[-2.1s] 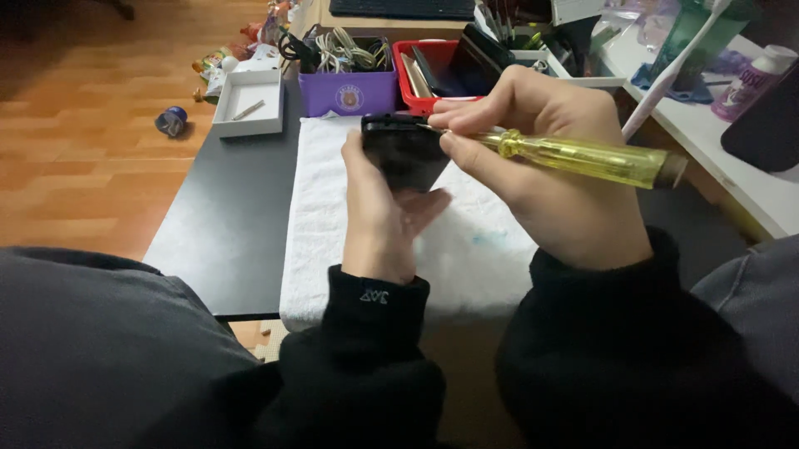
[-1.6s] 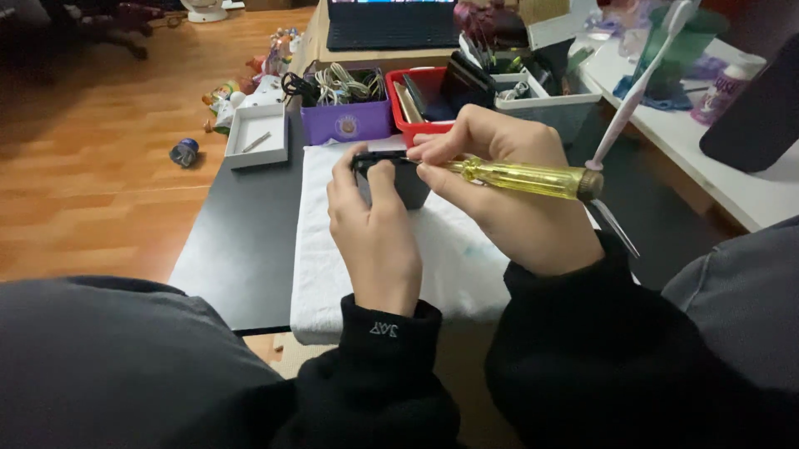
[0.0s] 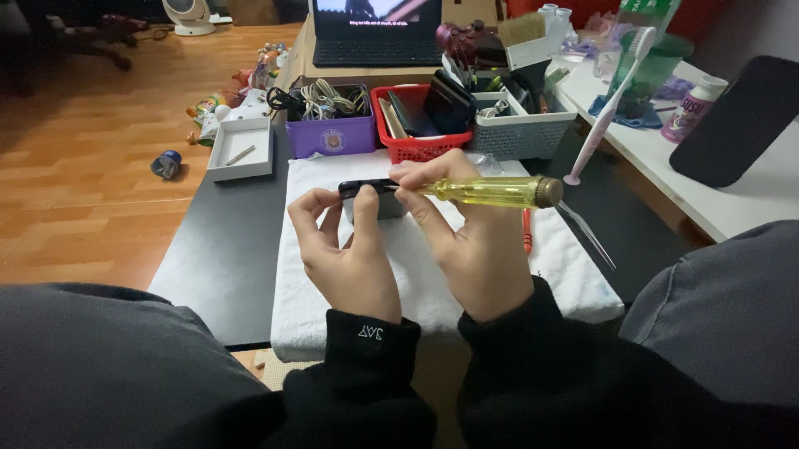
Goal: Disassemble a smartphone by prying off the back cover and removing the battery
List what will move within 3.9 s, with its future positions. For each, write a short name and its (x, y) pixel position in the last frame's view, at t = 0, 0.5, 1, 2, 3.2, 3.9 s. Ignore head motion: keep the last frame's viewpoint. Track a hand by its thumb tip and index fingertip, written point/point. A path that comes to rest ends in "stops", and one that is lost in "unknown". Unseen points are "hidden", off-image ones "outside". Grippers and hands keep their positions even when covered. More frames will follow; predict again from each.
yellow-handled screwdriver: (481, 191) (488, 191) (507, 174) (482, 201) (471, 230) (505, 174)
left hand: (366, 192)/(342, 204) (372, 187)/(348, 197) (365, 177)/(338, 199) (362, 163)/(338, 193) (366, 158)/(351, 195) (367, 154)/(347, 187)
right hand: (403, 190)/(407, 187) (409, 184)/(415, 183) (401, 180)/(408, 176) (392, 183)/(394, 180) (401, 177)/(402, 169) (407, 162)/(412, 163)

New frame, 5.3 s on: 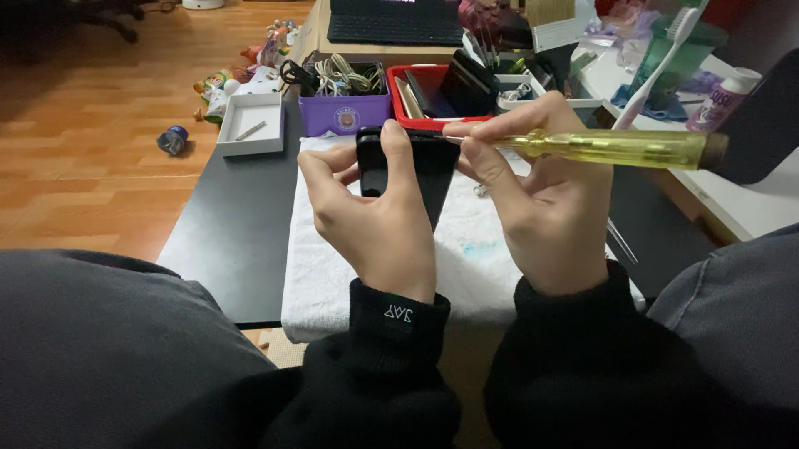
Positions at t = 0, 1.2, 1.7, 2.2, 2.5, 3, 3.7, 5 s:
yellow-handled screwdriver: (587, 147) (578, 168) (591, 141) (589, 138) (562, 195) (575, 190) (569, 184) (568, 185)
left hand: (386, 128)/(362, 169) (390, 131)/(365, 168) (391, 133)/(369, 167) (391, 123)/(366, 166) (393, 123)/(370, 163) (400, 124)/(374, 165) (390, 121)/(366, 164) (439, 119)/(367, 144)
right hand: (464, 137)/(481, 137) (476, 133)/(482, 139) (477, 122)/(492, 133) (477, 121)/(492, 127) (483, 145)/(495, 145) (491, 143)/(505, 149) stops

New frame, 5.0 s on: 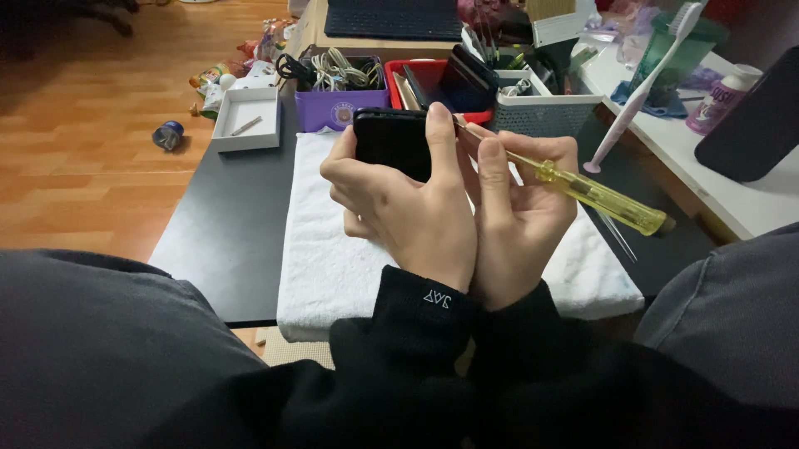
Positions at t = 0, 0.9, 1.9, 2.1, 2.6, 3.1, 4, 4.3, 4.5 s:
yellow-handled screwdriver: (568, 181) (567, 191) (560, 197) (562, 196) (566, 189) (564, 190) (558, 196) stops

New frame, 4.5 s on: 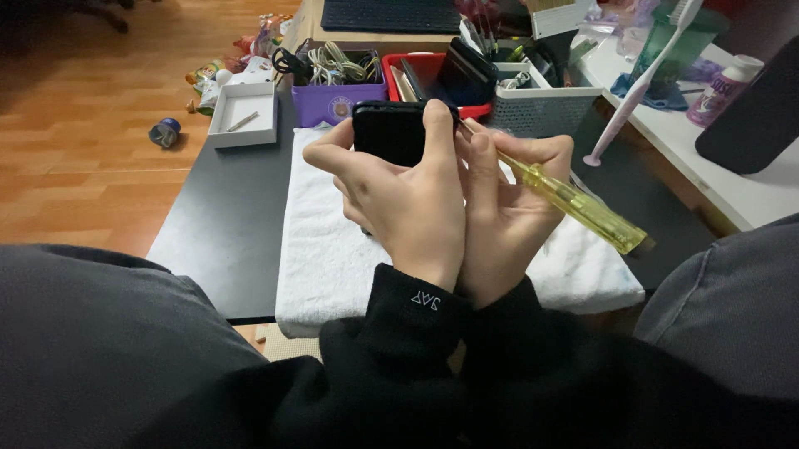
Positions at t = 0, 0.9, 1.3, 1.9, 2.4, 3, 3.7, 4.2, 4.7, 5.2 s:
black smartphone: (399, 147) (398, 141) (374, 140) (366, 148) (372, 185) (385, 185) (377, 191) stops
yellow-handled screwdriver: (556, 191) (545, 190) (514, 193) (505, 188) (476, 183) (493, 183) (475, 192) (478, 187) (477, 185) (479, 193)
left hand: (434, 107)/(361, 134) (427, 98)/(352, 116) (384, 99)/(340, 76) (399, 124)/(321, 89) (346, 142)/(309, 158) (396, 159)/(312, 160) (381, 167)/(305, 177) (389, 168)/(310, 174) (391, 167)/(307, 176) (383, 165)/(303, 178)
right hand: (484, 137)/(496, 148) (479, 138)/(486, 146) (441, 157)/(454, 164) (426, 155)/(438, 159) (408, 166)/(408, 167) (419, 168)/(424, 166) (412, 176)/(417, 179) (410, 171)/(417, 174) (409, 171)/(416, 174) (416, 177)/(422, 177)

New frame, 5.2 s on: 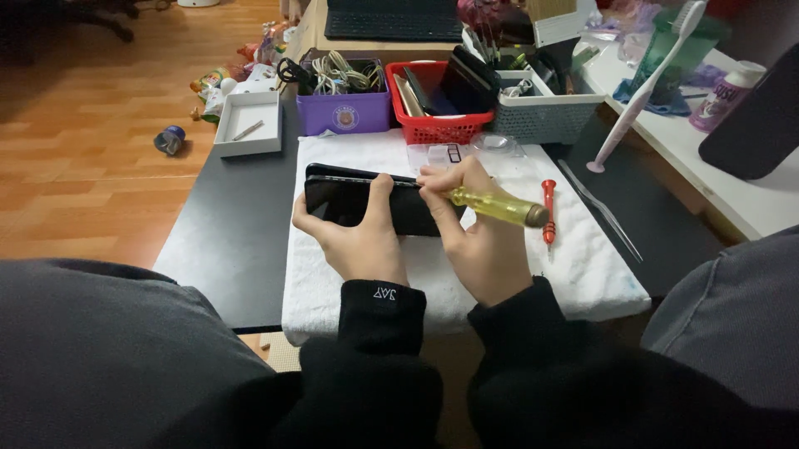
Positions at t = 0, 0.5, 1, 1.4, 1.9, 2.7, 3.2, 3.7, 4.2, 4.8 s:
black smartphone: (383, 202) (384, 201) (384, 203) (383, 202) (383, 201) (364, 189) (361, 188) (361, 185) (366, 186) (364, 195)
yellow-handled screwdriver: (484, 203) (492, 200) (498, 195) (515, 185) (513, 189) (547, 163) (542, 172) (534, 181) (554, 171) (529, 191)
left hand: (389, 175)/(309, 189) (390, 180)/(315, 187) (385, 178)/(311, 189) (390, 175)/(303, 192) (399, 174)/(304, 191) (371, 162)/(281, 206) (367, 158)/(317, 183) (369, 158)/(313, 187) (372, 160)/(316, 191) (377, 166)/(319, 204)
right hand: (422, 188)/(428, 188) (425, 187)/(431, 187) (427, 190)/(437, 185) (443, 183)/(450, 181) (441, 184)/(451, 183) (468, 158)/(483, 156) (455, 168)/(471, 164) (449, 173)/(465, 170) (464, 164)/(482, 161) (447, 178)/(463, 177)

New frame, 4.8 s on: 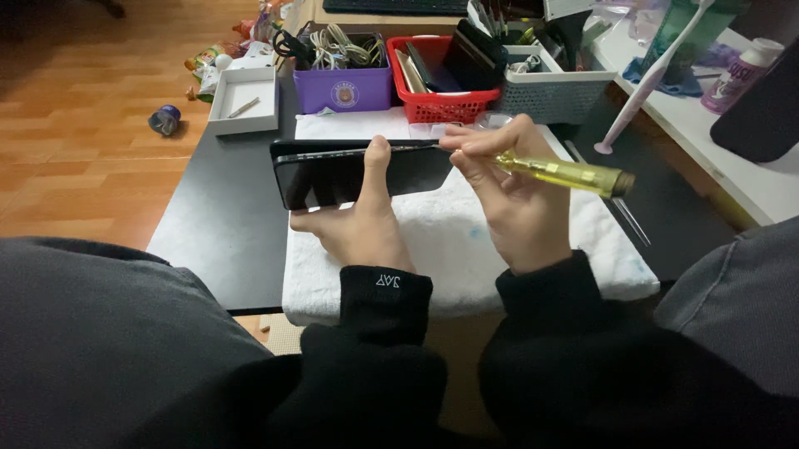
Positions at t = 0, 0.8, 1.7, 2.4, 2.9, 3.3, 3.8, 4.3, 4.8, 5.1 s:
black smartphone: (365, 173) (362, 173) (368, 183) (324, 176) (332, 181) (344, 181) (348, 182) (355, 185) stops
yellow-handled screwdriver: (539, 170) (555, 158) (533, 184) (546, 110) (542, 8) (544, 2) (525, 29) stops
left hand: (378, 142)/(317, 183) (364, 136)/(315, 182) (382, 152)/(327, 200) (328, 133)/(286, 194) (326, 148)/(285, 192) (340, 148)/(301, 194) (347, 149)/(304, 193) (354, 150)/(310, 197) stops
right hand: (452, 155)/(469, 154) (464, 144)/(481, 146) (461, 152)/(474, 157) (517, 129)/(514, 132) outside/(524, 29) outside/(520, 13) (583, 16)/(542, 39) (524, 68)/(532, 54) (546, 40)/(559, 30) outside

